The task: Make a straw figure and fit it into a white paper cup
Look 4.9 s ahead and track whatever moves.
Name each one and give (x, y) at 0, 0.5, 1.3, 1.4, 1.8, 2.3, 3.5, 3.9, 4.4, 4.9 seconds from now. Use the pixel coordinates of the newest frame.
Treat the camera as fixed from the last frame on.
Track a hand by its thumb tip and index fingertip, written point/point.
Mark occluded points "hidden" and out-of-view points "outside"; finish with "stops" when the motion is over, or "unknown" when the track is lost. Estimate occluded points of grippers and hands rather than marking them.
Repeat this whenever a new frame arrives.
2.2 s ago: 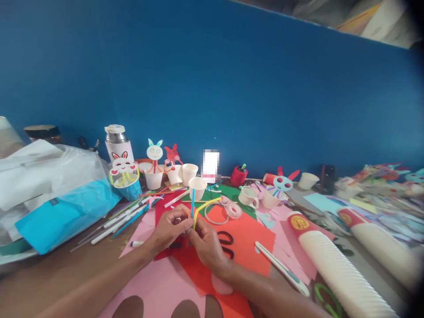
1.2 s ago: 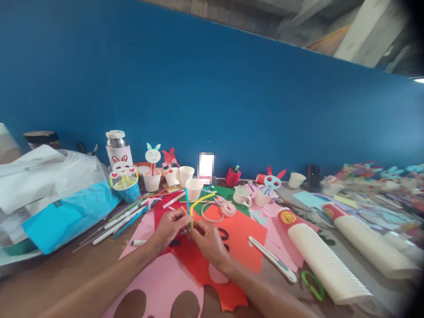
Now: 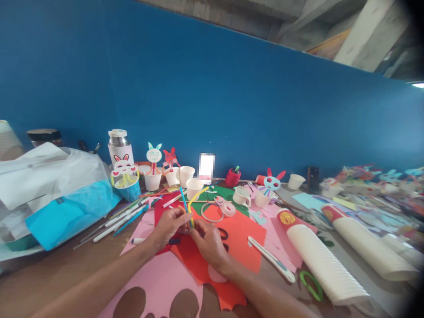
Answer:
blue and yellow straw figure: (188, 210) (185, 208) (180, 203) (181, 203) (189, 207) (206, 191) (196, 215) stops
white paper cup: (194, 189) (194, 189) (194, 189) (194, 189) (194, 189) (194, 189) (181, 228) (182, 230) stops
left hand: (192, 215)/(187, 221) (191, 212)/(186, 218) (185, 206)/(183, 207) (186, 206)/(184, 207) (194, 212)/(195, 214) (191, 196)/(185, 182) (176, 245)/(182, 213) (179, 249)/(186, 215) (180, 252)/(189, 220) (180, 252)/(189, 218)
right hand: (191, 229)/(188, 231) (191, 229)/(188, 228) (198, 217)/(199, 210) (196, 218)/(196, 212) (202, 210)/(197, 211) (218, 193)/(214, 197) (206, 211)/(201, 208) stops

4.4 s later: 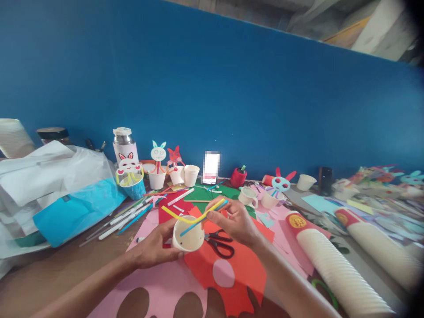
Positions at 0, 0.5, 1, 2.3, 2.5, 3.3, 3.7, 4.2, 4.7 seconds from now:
blue and yellow straw figure: (200, 219) (199, 219) (201, 217) (204, 215) (199, 222) (195, 229) (194, 229) (190, 236) (189, 231)
left hand: (184, 254)/(193, 221) (184, 255)/(193, 219) (185, 253)/(192, 221) (185, 254)/(191, 218) (186, 255)/(193, 222) (186, 256)/(193, 235) (186, 255)/(193, 231) (186, 255)/(190, 236) (187, 248)/(191, 220)
right hand: (209, 212)/(205, 213) (209, 212)/(206, 212) (210, 206)/(210, 201) (213, 204)/(217, 188) (207, 215)/(209, 196) (199, 232)/(194, 213) (198, 233)/(193, 217) (194, 239)/(185, 229) (209, 221)/(205, 196)

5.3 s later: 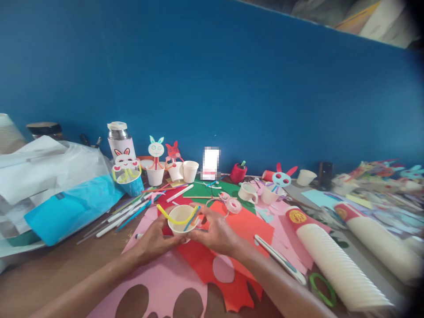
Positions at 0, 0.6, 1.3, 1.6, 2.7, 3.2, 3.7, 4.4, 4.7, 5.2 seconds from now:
white paper cup: (183, 222) (184, 219) (191, 220) (188, 220) (192, 219) (192, 220) (192, 220) (192, 222) stops
left hand: (186, 236)/(186, 214) (179, 221)/(179, 205) (193, 217)/(199, 207) (183, 212)/(185, 213) (189, 223)/(185, 219) (195, 228)/(191, 217) (194, 227)/(190, 219) (196, 227)/(192, 219) (197, 226)/(193, 219) (196, 213)/(196, 215)
right hand: (188, 234)/(189, 209) (187, 231)/(190, 204) (188, 230)/(189, 209) (187, 231)/(190, 206) (185, 232)/(191, 205) (189, 227)/(191, 207) (188, 227)/(190, 206) (189, 225)/(191, 207) (188, 225)/(192, 206) (191, 223)/(195, 202)

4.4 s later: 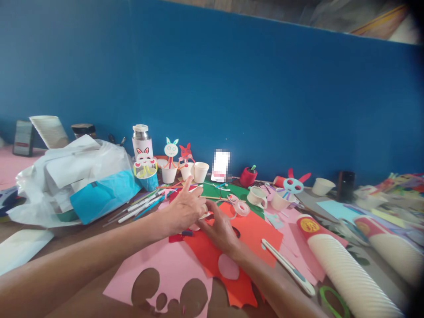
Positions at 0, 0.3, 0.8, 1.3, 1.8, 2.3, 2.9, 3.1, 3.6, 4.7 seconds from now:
blue and yellow straw figure: hidden hidden hidden (199, 200) (190, 207) (200, 228) (208, 235) (209, 235) (212, 234) (217, 237)
white paper cup: (201, 217) (200, 217) (200, 219) (197, 215) (195, 211) (203, 237) (207, 247) (206, 246) stops
left hand: (204, 222)/(201, 214) (205, 221)/(202, 215) (205, 209)/(205, 211) (177, 190)/(186, 191) (198, 223)/(200, 205) (196, 255)/(209, 218) (196, 257)/(212, 223) (196, 255)/(210, 224) (195, 250)/(208, 224) (196, 249)/(209, 226)
right hand: (198, 219)/(200, 203) (197, 219)/(202, 202) (200, 218)/(205, 199) (209, 216)/(210, 197) (200, 223)/(207, 200) (215, 202)/(210, 203) (207, 220)/(205, 222) (210, 215)/(206, 219) (212, 206)/(207, 214) (222, 197)/(216, 200)

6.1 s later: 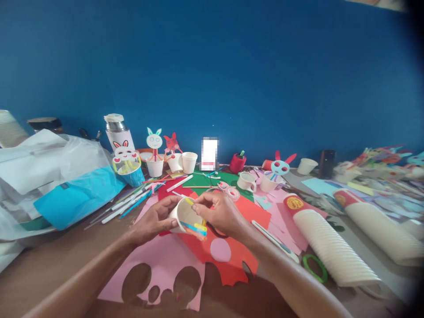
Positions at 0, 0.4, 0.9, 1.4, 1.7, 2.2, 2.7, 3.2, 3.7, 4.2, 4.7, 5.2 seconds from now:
blue and yellow straw figure: (195, 226) (198, 227) (200, 227) (202, 231) (202, 233) (201, 237) (200, 245) (203, 246) (206, 246) (208, 243) (209, 242) (206, 244)
white paper cup: (187, 217) (189, 216) (189, 217) (188, 218) (188, 218) (184, 219) (182, 224) (183, 225) (184, 228) stops
left hand: (179, 221)/(188, 201) (182, 223)/(190, 202) (184, 224)/(191, 204) (184, 225)/(189, 205) (186, 225)/(191, 203) (181, 209)/(190, 206) (182, 212)/(189, 210) (183, 214)/(187, 219) (185, 215)/(188, 220) (184, 216)/(191, 217) (183, 216)/(189, 219) (184, 216)/(189, 221)
right hand: (195, 207)/(193, 209) (196, 209)/(194, 215) (195, 209)/(194, 215) (195, 210)/(195, 217) (194, 209)/(195, 216) (190, 210)/(193, 217) (189, 213)/(190, 220) (190, 212)/(190, 221) (191, 213)/(192, 221) stops

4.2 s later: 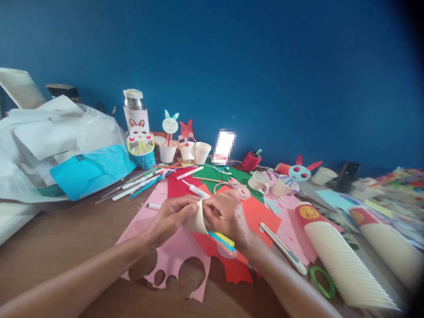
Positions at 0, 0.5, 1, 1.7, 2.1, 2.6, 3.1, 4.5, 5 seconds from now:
blue and yellow straw figure: (221, 239) (222, 238) (219, 240) (220, 238) (218, 236) (215, 233) stops
left hand: (198, 207)/(205, 209) (198, 207)/(202, 211) (198, 207)/(202, 213) (196, 209)/(198, 208) (194, 209)/(198, 210) (193, 205)/(196, 206) (195, 204)/(197, 205) (191, 203)/(196, 206) (192, 203)/(197, 205)

